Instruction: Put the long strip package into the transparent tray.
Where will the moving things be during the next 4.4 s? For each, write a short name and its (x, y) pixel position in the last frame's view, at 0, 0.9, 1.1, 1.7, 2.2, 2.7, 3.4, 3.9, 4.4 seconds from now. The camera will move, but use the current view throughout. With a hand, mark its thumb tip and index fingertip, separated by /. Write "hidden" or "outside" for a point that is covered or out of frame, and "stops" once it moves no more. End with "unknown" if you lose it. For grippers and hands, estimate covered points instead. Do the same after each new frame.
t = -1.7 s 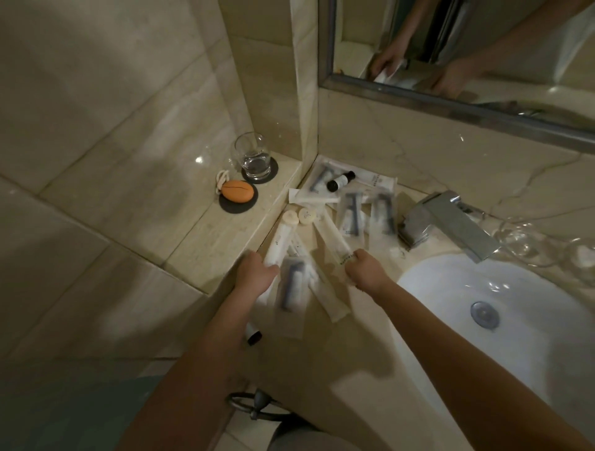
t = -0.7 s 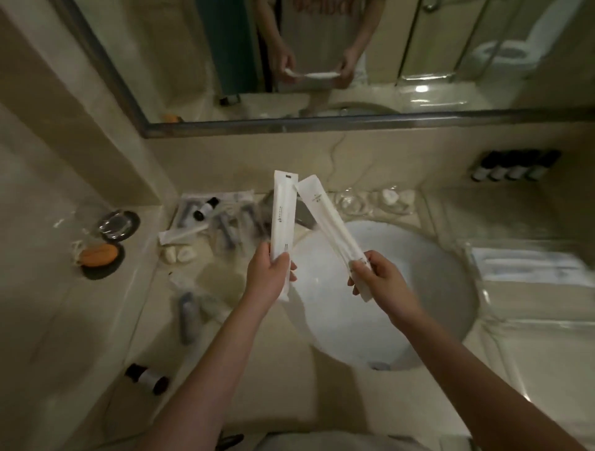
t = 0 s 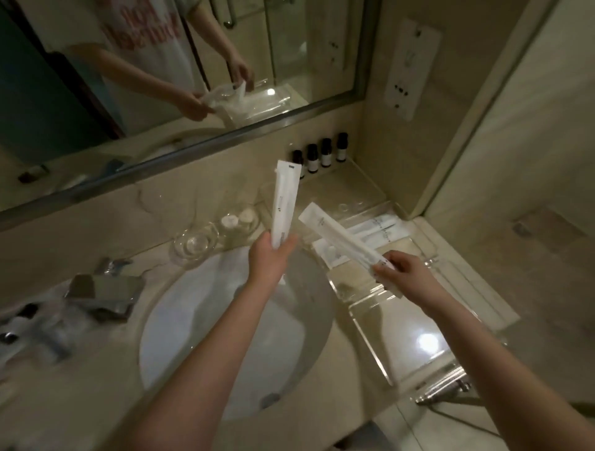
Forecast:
long white strip package: (284, 210) (342, 222) (342, 223) (349, 219) (382, 223) (385, 233) (390, 251) (380, 267) (382, 267)
long white strip package: (346, 242) (386, 247) (373, 255) (364, 263) (365, 257) stops
left hand: (295, 234)/(287, 242) (334, 247)/(326, 248) (330, 248)/(327, 250) (333, 245)/(334, 248) (359, 245)/(361, 252) (364, 210)/(371, 224) (383, 249)/(383, 241) (361, 280)/(357, 270) (364, 277)/(359, 250)
right hand: (374, 267)/(377, 274) (414, 221)/(426, 219) (397, 230)/(406, 225) (390, 259)/(397, 240) (384, 209)/(383, 209) (371, 241)/(365, 235) (408, 213)/(411, 212) (398, 247)/(407, 237) (391, 259)/(390, 232)

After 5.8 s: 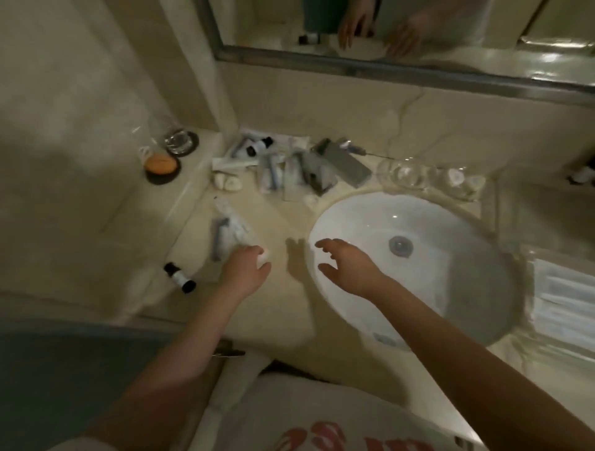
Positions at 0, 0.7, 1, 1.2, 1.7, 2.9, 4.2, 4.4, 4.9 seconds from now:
long white strip package: (238, 228) (225, 217) (233, 214) (239, 200) (354, 206) outside outside outside outside
frosted razor package: (220, 242) (213, 230) (205, 223) (208, 214) (304, 201) outside (593, 411) outside outside
left hand: (269, 263)/(260, 252) (225, 250)/(211, 232) (211, 236)/(207, 229) (214, 226)/(209, 218) (308, 211)/(309, 208) outside (591, 402)/outside outside outside
right hand: (320, 263)/(316, 241) (249, 239)/(251, 223) (253, 229)/(259, 223) (266, 229)/(266, 223) (360, 239)/(372, 244) outside outside outside outside

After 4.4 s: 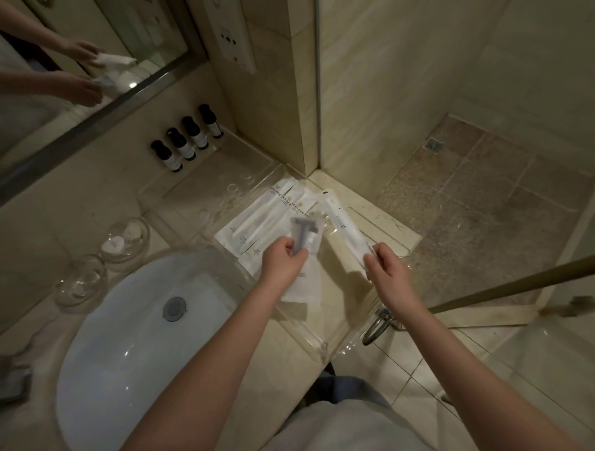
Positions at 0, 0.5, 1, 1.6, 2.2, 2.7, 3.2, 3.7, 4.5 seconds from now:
long white strip package: (349, 232) (297, 209) (270, 205) (263, 212) (288, 216) (326, 229) (324, 252) (305, 240) (316, 249)
frosted razor package: (303, 258) (212, 208) (183, 209) (177, 213) stops
left hand: (303, 250)/(298, 253) (211, 199)/(198, 209) (175, 202)/(170, 210) (168, 205)/(160, 220) (284, 195)/(287, 202) (292, 233)/(289, 234) (286, 239)/(288, 223) (304, 219)/(310, 220) (286, 275)/(277, 284)
right hand: (365, 255)/(368, 267) (318, 232)/(326, 242) (290, 226)/(299, 235) (284, 229)/(292, 240) (309, 252)/(311, 255) (360, 235)/(369, 229) (339, 264)/(338, 271) (329, 249)/(325, 253) (347, 219)/(352, 219)

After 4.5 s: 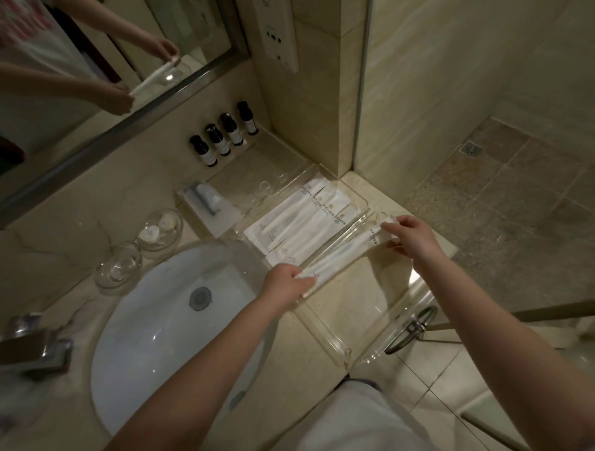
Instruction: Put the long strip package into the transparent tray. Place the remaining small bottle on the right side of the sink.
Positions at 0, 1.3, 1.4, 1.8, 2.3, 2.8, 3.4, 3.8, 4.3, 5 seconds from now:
long white strip package: (346, 254) (337, 268) stops
small dark bottle with white label: hidden hidden hidden outside outside outside outside outside outside (26, 395)
small dark bottle with white label: hidden hidden outside outside outside outside outside outside outside (123, 328)
left hand: (314, 278)/(305, 286) (277, 292)/(270, 294) (239, 306)/(234, 295) outside/(66, 438) outside outside outside outside outside (31, 374)/(32, 374)
right hand: (380, 225)/(386, 226) (324, 282)/(320, 253) (290, 296)/(286, 273) (127, 419)/(125, 399) outside outside outside outside outside (93, 355)/(94, 343)

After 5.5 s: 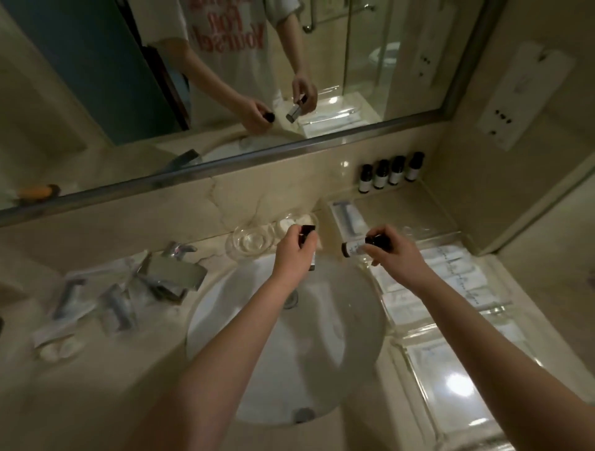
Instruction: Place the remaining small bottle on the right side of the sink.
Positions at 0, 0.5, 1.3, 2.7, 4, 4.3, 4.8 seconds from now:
small dark bottle with white label: (309, 245) (320, 207) (314, 193) (337, 187) stops
small dark bottle with white label: (364, 245) (367, 195) (348, 185) stops
left hand: (313, 231)/(313, 236) (325, 197)/(322, 195) (318, 184)/(311, 181) (337, 181)/(337, 175) (336, 172)/(326, 168) (314, 182)/(303, 174) (196, 291)/(187, 290)
right hand: (362, 245)/(367, 240) (368, 195)/(370, 183) (351, 176)/(347, 169) (356, 167)/(346, 163) (355, 165)/(353, 163) (340, 181)/(339, 172) (232, 277)/(227, 256)

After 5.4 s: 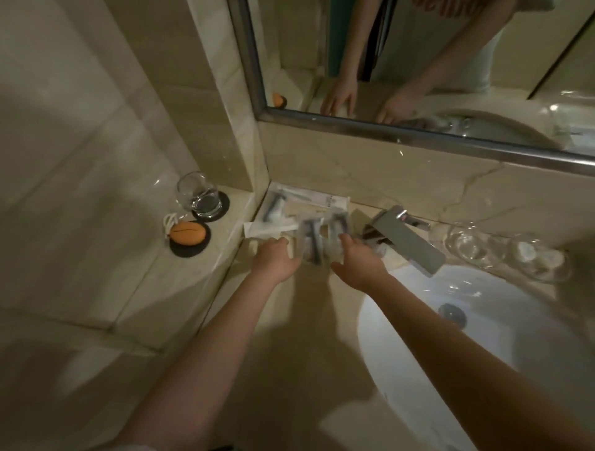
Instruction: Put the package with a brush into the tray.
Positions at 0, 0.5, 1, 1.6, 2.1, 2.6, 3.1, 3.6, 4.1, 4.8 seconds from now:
frosted razor package: (311, 242) (312, 239) (295, 238) (436, 308) outside outside outside outside outside outside
frosted razor package: (337, 231) (334, 231) (334, 223) (522, 331) outside outside outside outside outside outside
left hand: (304, 254)/(286, 245) (317, 237)/(300, 225) (294, 221)/(291, 231) (444, 281)/(438, 296) outside outside outside outside outside outside
right hand: (332, 257)/(339, 235) (322, 240)/(340, 224) (336, 236)/(338, 218) (522, 344)/(532, 326) outside outside outside outside outside outside

